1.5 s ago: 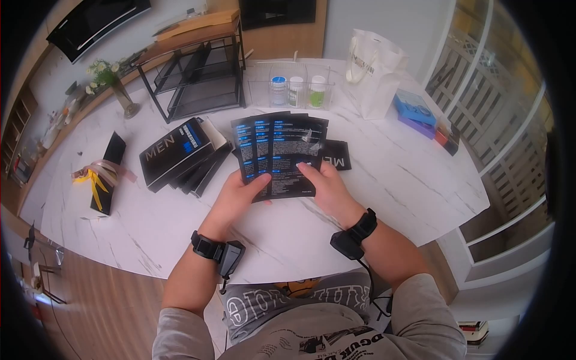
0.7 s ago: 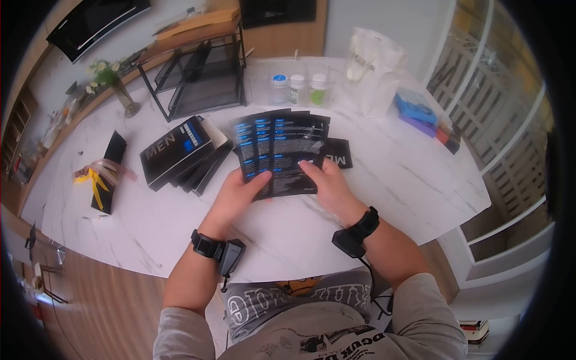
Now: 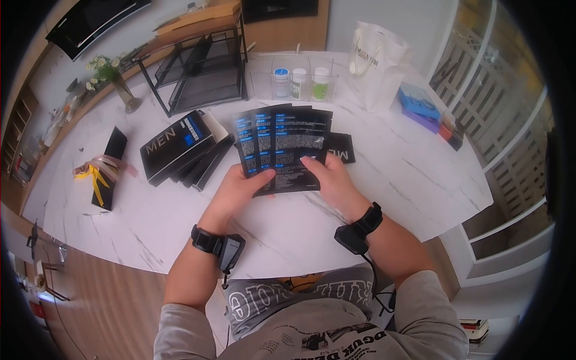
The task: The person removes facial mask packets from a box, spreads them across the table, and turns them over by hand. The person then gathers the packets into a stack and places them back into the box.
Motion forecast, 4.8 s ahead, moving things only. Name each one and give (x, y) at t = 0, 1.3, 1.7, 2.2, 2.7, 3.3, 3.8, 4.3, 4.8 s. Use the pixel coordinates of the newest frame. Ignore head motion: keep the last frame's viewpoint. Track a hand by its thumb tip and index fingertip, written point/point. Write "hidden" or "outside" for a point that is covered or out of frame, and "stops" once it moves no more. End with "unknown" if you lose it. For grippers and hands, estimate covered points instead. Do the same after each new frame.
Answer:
bunch of black facial mask packets: (284, 148) (282, 161) (285, 164) (280, 166) (281, 165) (280, 164) (280, 170) (286, 164) (282, 173)
left hand: (270, 172)/(276, 167) (268, 175)/(274, 162) (230, 144)/(269, 162) (224, 140)/(268, 160) (225, 141)/(267, 160) (224, 141)/(267, 159) (227, 144)/(265, 161) (272, 186)/(278, 171) (263, 183)/(271, 162)
right hand: (304, 159)/(296, 152) (303, 163)/(294, 160) (319, 144)/(300, 146) (321, 141)/(300, 157) (320, 142)/(298, 157) (319, 143)/(298, 157) (309, 160)/(297, 166) (303, 166)/(293, 152) (298, 180)/(291, 165)

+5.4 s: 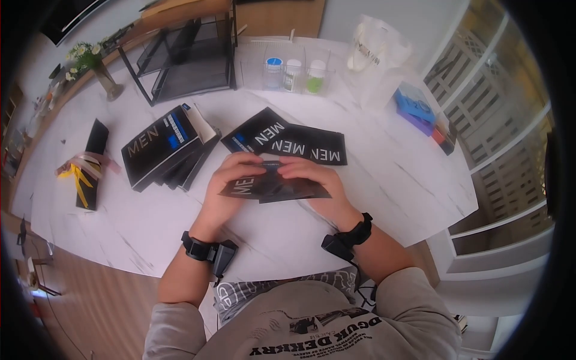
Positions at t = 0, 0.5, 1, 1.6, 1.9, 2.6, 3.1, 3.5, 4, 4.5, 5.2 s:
bunch of black facial mask packets: (275, 184) (275, 182) (276, 181) (271, 160) (263, 161) (272, 173) (278, 152) (276, 166) (290, 161) (290, 153) (291, 149)
left hand: (255, 187)/(263, 172) (251, 187)/(263, 170) (249, 188)/(260, 171) (253, 177)/(237, 139) (250, 173)/(232, 135) (231, 152)/(256, 163) (259, 176)/(235, 134) (266, 182)/(262, 155) (269, 190)/(273, 183) (251, 182)/(263, 158) (271, 185)/(273, 147)
right hand: (298, 193)/(286, 176) (296, 191)/(286, 175) (289, 186)/(281, 174) (294, 167)/(299, 138) (289, 176)/(279, 170) (315, 153)/(290, 165) (291, 173)/(309, 132) (286, 174)/(285, 155) (296, 169)/(292, 153) (284, 175)/(285, 160) (306, 160)/(296, 158)

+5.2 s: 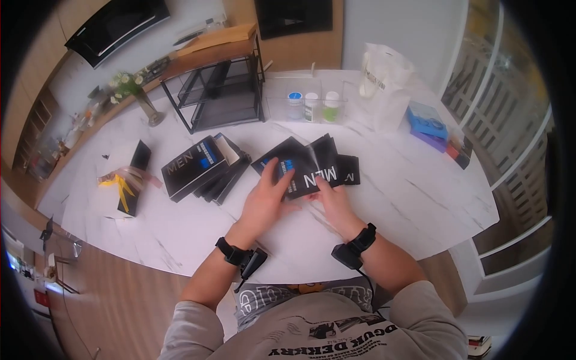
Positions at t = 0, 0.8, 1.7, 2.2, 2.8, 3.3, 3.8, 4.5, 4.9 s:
bunch of black facial mask packets: (284, 149) (284, 149) (284, 149) (284, 149) (284, 149) (284, 149) (284, 149) (304, 165) (298, 167)
open black MEN facial mask box: (196, 166) (196, 166) (202, 153) (250, 177) (268, 180) (277, 187) (227, 162) (204, 164) (204, 164)
left hand: (288, 198)/(288, 167) (271, 184)/(265, 166) (193, 188)/(189, 141) (232, 212)/(243, 158) (255, 214)/(264, 166) (262, 219)/(273, 174) (220, 199)/(215, 148) (267, 205)/(264, 189) (302, 204)/(300, 177)
right hand: (317, 178)/(310, 177) (318, 174)/(313, 173) (330, 167)/(324, 167) (332, 166)/(324, 163) (312, 180)/(310, 181) (305, 190)/(307, 191) (322, 173)/(323, 171) (337, 172)/(345, 155) (342, 162)/(350, 152)

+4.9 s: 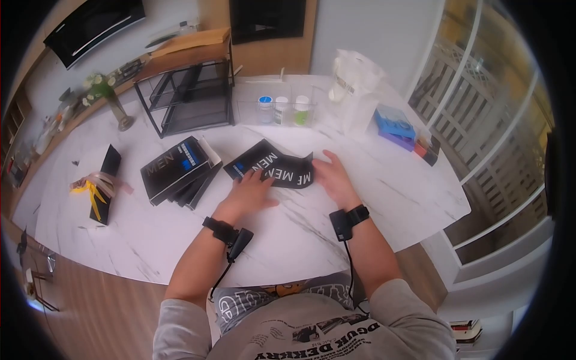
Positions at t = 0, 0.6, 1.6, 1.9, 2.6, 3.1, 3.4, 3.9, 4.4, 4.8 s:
bunch of black facial mask packets: (272, 167) (287, 168) (281, 176) (279, 175) (277, 173) (272, 168) (271, 167) (273, 167) (272, 160) (273, 160)
left hand: (275, 205)/(272, 178) (269, 192)/(271, 166) (256, 183)/(260, 186) (256, 187)/(255, 184) (263, 193)/(266, 187) (261, 195)/(264, 185) (263, 194)/(268, 188) (263, 197)/(267, 191) (259, 188)/(262, 182) (258, 187)/(259, 181)
right hand: (314, 162)/(320, 153) (304, 174)/(303, 164) (295, 172)/(293, 172) (299, 170)/(297, 169) (290, 174)/(289, 167) (288, 178)/(289, 175) (291, 175)/(291, 174) (294, 173)/(295, 168) (289, 176)/(286, 171) (291, 173)/(289, 166)

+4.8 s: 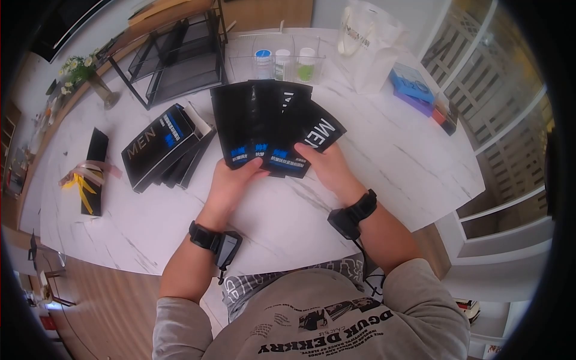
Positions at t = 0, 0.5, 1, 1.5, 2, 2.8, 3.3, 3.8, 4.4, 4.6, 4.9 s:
left hand: (257, 160)/(259, 152) (256, 159)/(260, 151) (258, 162)/(262, 153) (261, 165)/(265, 156) (263, 166)/(268, 162) (262, 165)/(268, 162) (258, 160)/(266, 156) (261, 163)/(268, 154) (273, 174)/(278, 163) (270, 169)/(274, 160) (265, 163)/(272, 158)
right hand: (299, 142)/(295, 133) (299, 144)/(297, 141) (298, 148)/(292, 142) (299, 145)/(293, 136) (300, 145)/(294, 136) (301, 144)/(293, 137) (302, 143)/(294, 136) (304, 141)/(296, 133) (301, 144)/(293, 136) (296, 149)/(287, 144) (294, 146)/(288, 141)

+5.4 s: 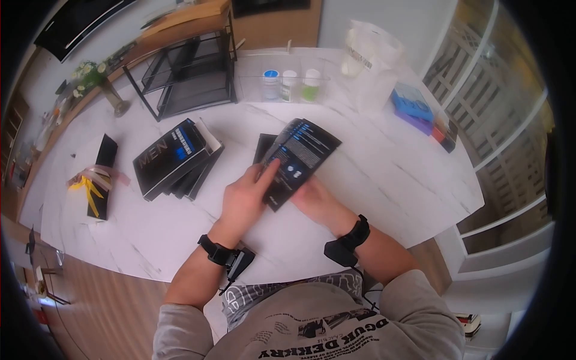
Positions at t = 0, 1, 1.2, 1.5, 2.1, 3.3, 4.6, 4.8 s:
bunch of black facial mask packets: (298, 162) (287, 168) (285, 161) (282, 160) (282, 161) (286, 164) stops
left hand: (261, 192)/(277, 161) (271, 189)/(278, 182) (267, 184)/(274, 176) (267, 183)/(275, 174) (272, 187)/(278, 178) (272, 187)/(277, 181) stops
right hand: (296, 184)/(282, 161) (301, 177)/(291, 164) (303, 168)/(295, 155) (300, 171)/(292, 160) (297, 172)/(290, 163) (306, 161)/(300, 151) stops

